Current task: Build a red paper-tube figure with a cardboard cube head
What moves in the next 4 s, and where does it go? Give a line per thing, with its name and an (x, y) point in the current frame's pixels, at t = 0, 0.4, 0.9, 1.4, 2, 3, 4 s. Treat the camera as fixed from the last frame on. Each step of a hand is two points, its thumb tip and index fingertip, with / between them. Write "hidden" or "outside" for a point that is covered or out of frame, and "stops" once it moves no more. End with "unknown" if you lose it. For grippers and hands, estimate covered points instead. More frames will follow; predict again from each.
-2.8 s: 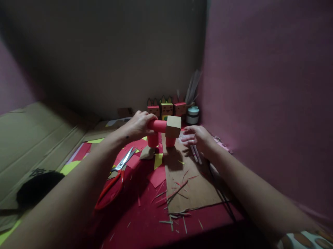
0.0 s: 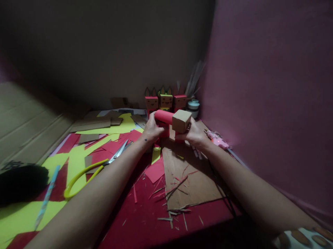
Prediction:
left hand: (168, 128)/(161, 113) (166, 128)/(162, 118) (169, 128)/(163, 118) (171, 127)/(162, 118) (172, 128)/(165, 121) (165, 136)/(162, 126) (162, 133)/(163, 127)
right hand: (175, 137)/(180, 113) (174, 131)/(189, 105) (176, 130)/(187, 106) (175, 131)/(186, 106) (174, 132)/(185, 106) (177, 144)/(172, 128) (184, 136)/(179, 128)

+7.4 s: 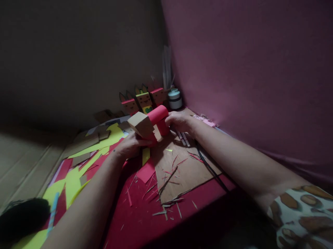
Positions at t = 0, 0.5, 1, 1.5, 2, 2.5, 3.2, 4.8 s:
red paper-tube figure with cardboard cube head: (150, 124) (148, 122) (149, 122) (150, 122) (148, 121) (148, 121) (149, 117) (163, 113)
left hand: (156, 144)/(155, 133) (153, 139)/(151, 128) (154, 140)/(152, 128) (154, 137)/(151, 127) (153, 135)/(150, 127) (153, 135)/(150, 126) (141, 135)/(148, 121) (142, 123)/(144, 105)
right hand: (166, 126)/(164, 121) (158, 102)/(160, 114) (160, 105)/(161, 114) (161, 106)/(162, 114) (159, 110)/(162, 109) (160, 115)/(160, 111) (162, 121)/(160, 107) unknown

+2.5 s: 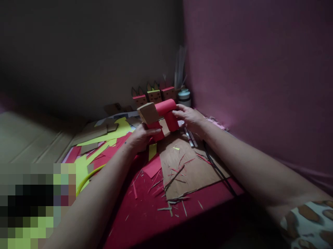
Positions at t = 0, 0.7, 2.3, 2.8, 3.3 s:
red paper-tube figure with cardboard cube head: (158, 118) (160, 113) (178, 109) (177, 110) (168, 116)
left hand: (163, 131)/(160, 122) (152, 130)/(159, 117) (156, 117)/(158, 101) (158, 123)/(159, 102) (150, 118)/(154, 106)

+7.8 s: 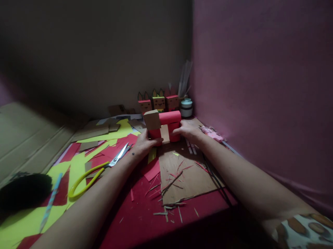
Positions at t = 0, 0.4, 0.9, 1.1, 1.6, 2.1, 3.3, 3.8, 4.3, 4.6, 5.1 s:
red paper-tube figure with cardboard cube head: (162, 124) (162, 125) (162, 126) (161, 126) (161, 127) (151, 130) (149, 135) (149, 140) (152, 142) (152, 141) (148, 137)
left hand: (164, 140)/(160, 132) (164, 140)/(160, 131) (165, 139)/(160, 128) (153, 128)/(143, 115) (168, 121)/(165, 115) (166, 123)/(165, 112) (160, 124)/(161, 116) (163, 124)/(159, 119) (166, 126)/(161, 125) (166, 125)/(161, 124) (162, 121)/(157, 122)
right hand: (172, 134)/(169, 126) (172, 135)/(170, 127) (173, 137)/(170, 128) (173, 137)/(171, 128) (168, 136)/(165, 125) (162, 126)/(159, 124) (160, 129)/(157, 126) (166, 134)/(162, 124) (213, 142)/(212, 136) (201, 138)/(200, 139) (204, 141)/(207, 135)

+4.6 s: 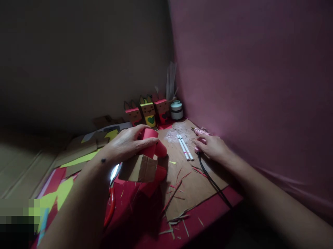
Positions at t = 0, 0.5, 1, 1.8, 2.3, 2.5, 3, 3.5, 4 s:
red paper-tube figure with cardboard cube head: (147, 156) (142, 154) (132, 151) (137, 151) (139, 154) (140, 154) (141, 155) stops
pink hot glue gun: (203, 136) (201, 137) (201, 153) (187, 149) (183, 150) (181, 151) (178, 154) (176, 157) (179, 155)
left hand: (159, 138)/(153, 136) (154, 136)/(149, 134) (143, 134)/(142, 123) (152, 134)/(146, 130) (156, 136)/(148, 133) (156, 136)/(149, 134) (159, 138)/(149, 135) (159, 139)/(150, 137) (161, 140)/(152, 136)
right hand: (195, 142)/(195, 142) (199, 144)/(200, 137) (201, 158)/(204, 150) (185, 169)/(184, 162) (182, 169)/(177, 161) unknown

